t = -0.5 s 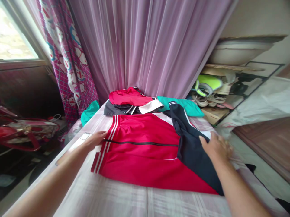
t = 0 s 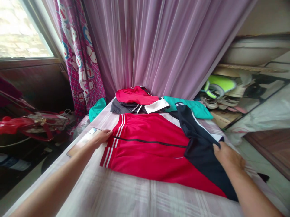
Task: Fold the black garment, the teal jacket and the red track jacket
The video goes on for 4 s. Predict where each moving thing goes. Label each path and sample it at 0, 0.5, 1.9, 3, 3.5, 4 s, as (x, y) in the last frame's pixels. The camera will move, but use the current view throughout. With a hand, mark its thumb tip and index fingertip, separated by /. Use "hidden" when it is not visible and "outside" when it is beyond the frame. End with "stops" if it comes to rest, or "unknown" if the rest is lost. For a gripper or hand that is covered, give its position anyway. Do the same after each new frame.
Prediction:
left hand: (115, 130)/(114, 135) (115, 136)/(114, 128) (141, 136)/(138, 130) (140, 136)/(137, 128) stops
right hand: (215, 143)/(216, 145) (212, 140)/(219, 136) (149, 108)/(151, 102) (135, 116)/(134, 115) (134, 113)/(136, 113) (161, 114)/(162, 115)

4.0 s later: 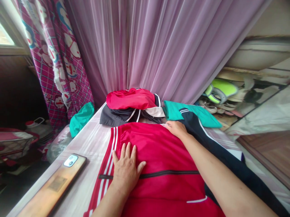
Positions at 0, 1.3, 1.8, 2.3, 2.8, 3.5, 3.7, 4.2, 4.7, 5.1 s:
red track jacket with navy sleeves: (170, 172) (171, 172) (171, 172) (171, 172) (175, 173) (186, 196) (190, 198) (182, 189) (191, 194) (193, 193)
left hand: (143, 160)/(136, 146) (143, 161)/(138, 146) (143, 160)/(138, 145) (142, 160)/(137, 146) (121, 130)/(119, 128) outside (178, 189)/(170, 184) (147, 142)/(144, 141) (144, 107)/(141, 110) (171, 151)/(168, 150)
right hand: (165, 124)/(166, 124) (159, 135)/(159, 126) (154, 149)/(153, 138) (155, 150)/(153, 140) (164, 143)/(159, 138) (189, 151)/(180, 145) (179, 152)/(174, 147) (178, 156)/(175, 150) stops

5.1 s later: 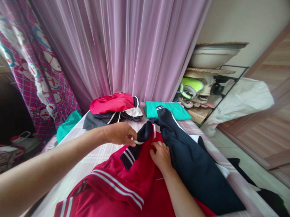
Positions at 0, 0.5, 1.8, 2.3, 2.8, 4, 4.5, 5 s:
red track jacket with navy sleeves: (150, 172) (150, 173) (142, 167) (141, 160) (142, 160) (143, 157) (146, 158) (146, 159)
left hand: (133, 142)/(133, 142) (133, 118)/(134, 108) (102, 145)/(103, 144) (100, 143)/(95, 146) (95, 156)/(94, 160) (83, 154)/(83, 159) (77, 159)/(78, 167) (94, 153)/(92, 153)
right hand: (153, 149)/(150, 145) (153, 147)/(151, 143) (160, 140)/(155, 140) (155, 144)/(152, 143) (147, 127)/(147, 122) (190, 147)/(198, 140) (197, 147)/(199, 145) (186, 140)/(188, 133)

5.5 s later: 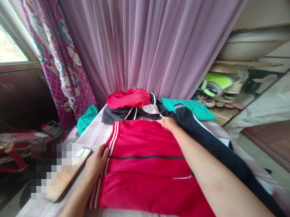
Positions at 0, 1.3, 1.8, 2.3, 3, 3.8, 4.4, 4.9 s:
left hand: (108, 148)/(106, 146) (111, 149)/(114, 144) (106, 150)/(108, 147) (127, 161)/(127, 147) (130, 162)/(127, 146) (136, 189)/(135, 169) (92, 191)/(89, 174) (91, 185)/(88, 179)
right hand: (160, 120)/(160, 119) (121, 122)/(122, 117) (143, 132)/(144, 125) (157, 120)/(158, 119) (163, 153)/(161, 142) (190, 199)/(182, 177) (250, 197)/(245, 183) (259, 199)/(251, 193)

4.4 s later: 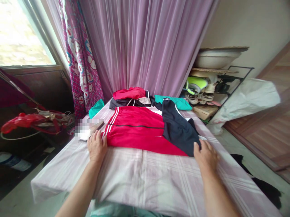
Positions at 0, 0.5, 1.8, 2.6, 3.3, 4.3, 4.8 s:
red track jacket with navy sleeves: (148, 128) (149, 128) (151, 129) (151, 129) (149, 129) (149, 121) (147, 130)
left hand: (107, 136)/(105, 131) (106, 135)/(103, 135) (125, 141)/(125, 134) (127, 147)/(127, 138) (128, 143)/(127, 143) (128, 143)/(128, 141) (125, 146)/(126, 141)
right hand: (196, 144)/(198, 141) (202, 146)/(201, 147) (157, 145)/(158, 135) (188, 140)/(188, 135) (188, 120)/(189, 123) (164, 123)/(161, 125) (169, 113)/(171, 111)

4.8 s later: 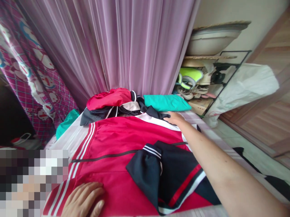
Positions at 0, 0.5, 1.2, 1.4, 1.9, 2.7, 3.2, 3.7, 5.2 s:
red track jacket with navy sleeves: (138, 153) (139, 152) (136, 153) (136, 153) (140, 154) (150, 163) (148, 168) (145, 172) (142, 169)
right hand: (164, 118)/(166, 115) (165, 116)/(167, 110) (146, 124)/(145, 119) (147, 125)/(146, 120) (200, 145)/(194, 143) (214, 174)/(202, 165) (221, 188)/(211, 179) (223, 194)/(212, 188) (226, 189)/(212, 180)

